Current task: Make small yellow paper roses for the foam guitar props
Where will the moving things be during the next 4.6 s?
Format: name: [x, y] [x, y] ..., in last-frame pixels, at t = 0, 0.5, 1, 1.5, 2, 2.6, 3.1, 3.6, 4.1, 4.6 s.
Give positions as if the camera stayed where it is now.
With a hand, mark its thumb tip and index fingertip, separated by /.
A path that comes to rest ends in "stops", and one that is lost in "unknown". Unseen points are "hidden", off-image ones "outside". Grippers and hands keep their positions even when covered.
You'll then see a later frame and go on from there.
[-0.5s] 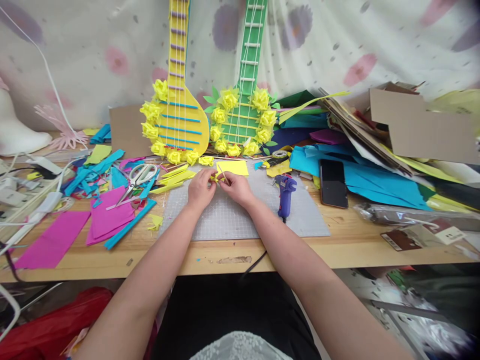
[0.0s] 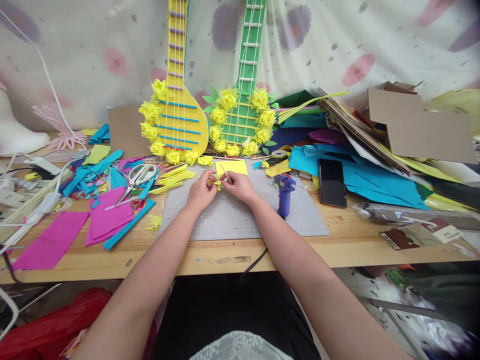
thin wooden stick: [224, 173] [227, 175] [222, 177] [225, 171] [214, 178] [215, 177] hidden hidden hidden hidden
left hand: [214, 186]/[217, 173] [211, 186]/[215, 176] [214, 188]/[215, 176] [219, 184]/[216, 176] [218, 182]/[211, 173] [217, 181]/[214, 175] [218, 184]/[218, 183] [218, 185]/[217, 185] [220, 188]/[219, 186] [217, 180]/[209, 178]
right hand: [223, 182]/[220, 181] [224, 186]/[221, 185] [221, 188]/[219, 188] [223, 178]/[221, 184] [220, 178]/[223, 186] [218, 178]/[225, 190] [221, 177]/[224, 188] [220, 183]/[222, 185] [221, 184]/[220, 187] [221, 178]/[219, 181]

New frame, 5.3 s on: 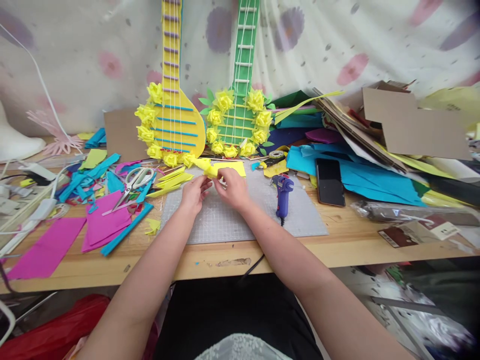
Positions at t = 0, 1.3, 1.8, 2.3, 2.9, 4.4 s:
right hand: [216, 178]/[215, 177] [213, 187]/[214, 170] [212, 181]/[218, 171] [211, 183]/[216, 184] [211, 182]/[219, 178] [218, 178]/[222, 168]

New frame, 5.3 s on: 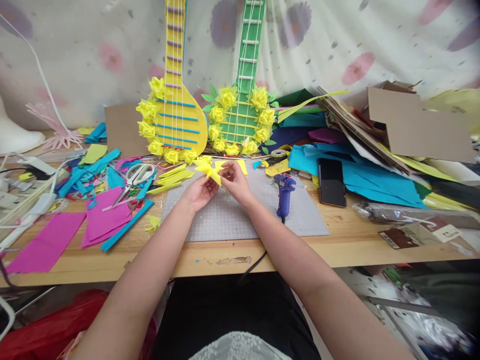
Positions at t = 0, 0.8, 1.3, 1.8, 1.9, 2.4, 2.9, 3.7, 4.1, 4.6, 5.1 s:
left hand: [212, 174]/[213, 173] [212, 173]/[212, 176] [214, 172]/[213, 176] [214, 173]/[213, 173] [214, 172]/[212, 173] [212, 169]/[209, 173] [212, 167]/[209, 175] [218, 175]/[213, 175] [217, 174]/[210, 174] [218, 183]/[213, 173] [213, 180]/[214, 174]

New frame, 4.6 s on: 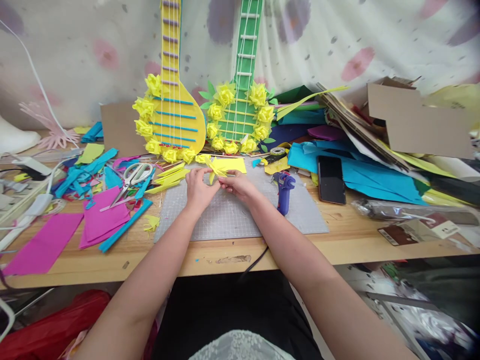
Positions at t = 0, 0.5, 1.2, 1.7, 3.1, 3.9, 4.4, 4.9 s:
yellow paper flower cutout: [216, 171] [218, 171] [212, 173] [212, 173] [218, 179] [206, 170] [222, 166] [224, 165]
thin wooden stick: hidden hidden [204, 171] [202, 173] [205, 178] [196, 174] [191, 171] [196, 172]
left hand: [216, 181]/[212, 171] [212, 179]/[213, 173] [209, 172]/[208, 178] [204, 167]/[207, 169] [210, 174]/[211, 174] [205, 177]/[204, 173] [198, 171]/[192, 169] [205, 171]/[199, 170]
right hand: [218, 179]/[225, 170] [218, 178]/[226, 169] [219, 177]/[221, 178] [220, 173]/[221, 177] [220, 173]/[223, 178] [214, 181]/[217, 179] [227, 170]/[228, 172] [227, 172]/[230, 175]

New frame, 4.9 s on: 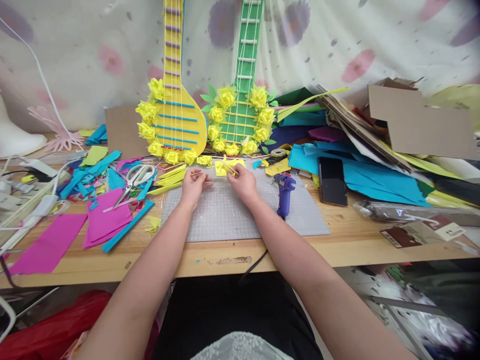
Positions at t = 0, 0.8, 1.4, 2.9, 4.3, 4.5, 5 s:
yellow paper flower cutout: [225, 166] [220, 173] stops
thin wooden stick: [197, 173] [223, 170] [225, 172] [224, 171] [221, 174] stops
left hand: [206, 172]/[201, 171] [216, 178]/[214, 174] [211, 178]/[212, 175] [212, 176]/[214, 174] [215, 178]/[217, 177] stops
right hand: [228, 173]/[232, 176] [223, 178]/[230, 180] [224, 179]/[228, 180] [224, 178]/[229, 181] [221, 179]/[220, 177] stops

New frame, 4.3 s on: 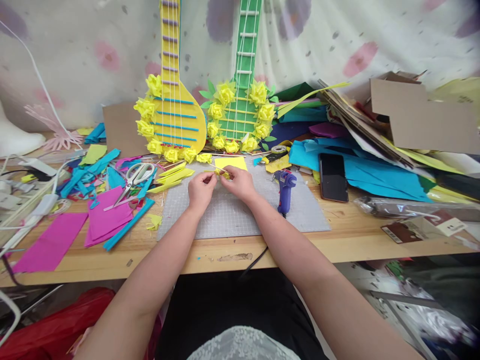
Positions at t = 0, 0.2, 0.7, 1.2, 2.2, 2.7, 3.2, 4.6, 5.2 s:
yellow paper flower cutout: [221, 172] [221, 172] [222, 172] [222, 171] [220, 173] [219, 175] [220, 175] [222, 183] [218, 168]
right hand: [221, 176]/[220, 174] [222, 176]/[220, 174] [220, 176]/[221, 175] [224, 175]/[223, 174] [224, 176]/[223, 175] [224, 176]/[223, 176] [223, 177]/[222, 175] [222, 178]/[228, 182] [227, 170]/[225, 169]

